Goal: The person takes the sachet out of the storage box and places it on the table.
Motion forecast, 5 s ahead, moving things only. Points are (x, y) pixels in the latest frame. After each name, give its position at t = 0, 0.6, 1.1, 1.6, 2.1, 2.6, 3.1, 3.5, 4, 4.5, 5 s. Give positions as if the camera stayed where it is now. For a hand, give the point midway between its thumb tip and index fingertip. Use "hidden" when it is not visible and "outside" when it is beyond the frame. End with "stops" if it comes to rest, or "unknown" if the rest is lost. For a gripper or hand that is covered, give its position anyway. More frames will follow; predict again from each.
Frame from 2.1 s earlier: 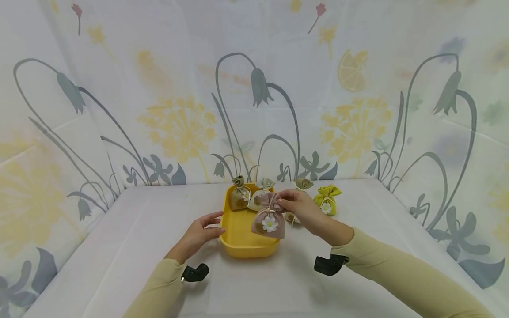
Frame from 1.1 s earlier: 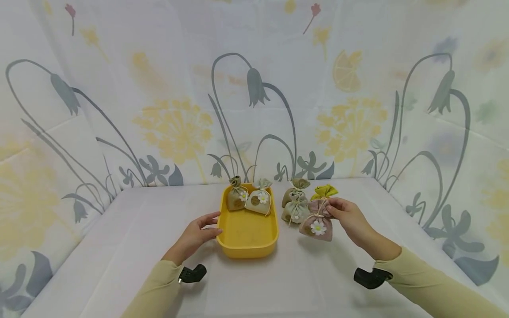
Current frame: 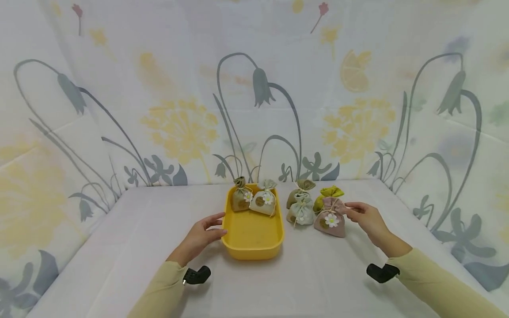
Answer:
pale mint sachet with daisy: (264, 201) (264, 201) (264, 201) (264, 201) (264, 201) (264, 201) (264, 201) (263, 200) (261, 205) (261, 210) (266, 215)
right hand: (345, 205) (345, 216) (325, 216) (305, 206) (287, 195) (278, 183) (275, 179) (276, 179) (265, 187) (266, 192) (273, 195)

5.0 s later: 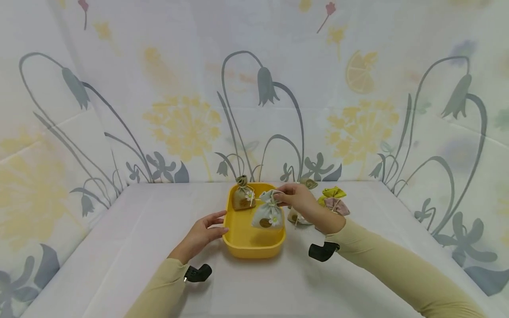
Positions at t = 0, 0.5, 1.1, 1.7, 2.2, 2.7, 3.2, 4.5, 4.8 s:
pale mint sachet with daisy: (268, 215) (288, 217) (307, 223) stops
right hand: (276, 195) (296, 194) (315, 206) (315, 207) (319, 202) (304, 202) (288, 201) (254, 184) (251, 179)

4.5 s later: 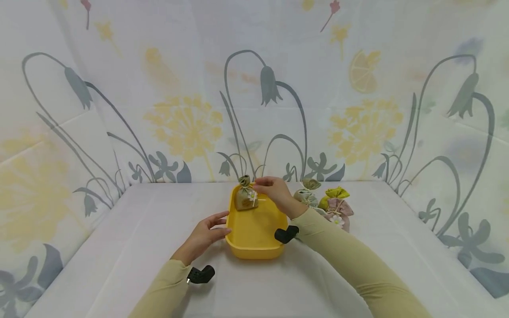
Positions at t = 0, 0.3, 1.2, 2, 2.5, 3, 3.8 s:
olive sachet with daisy: (247, 197) (247, 197) (247, 200) (256, 208) (272, 221) (304, 232) (338, 232)
right hand: (257, 184) (254, 179) (247, 190) (258, 187) (279, 198) (306, 208) (343, 209)

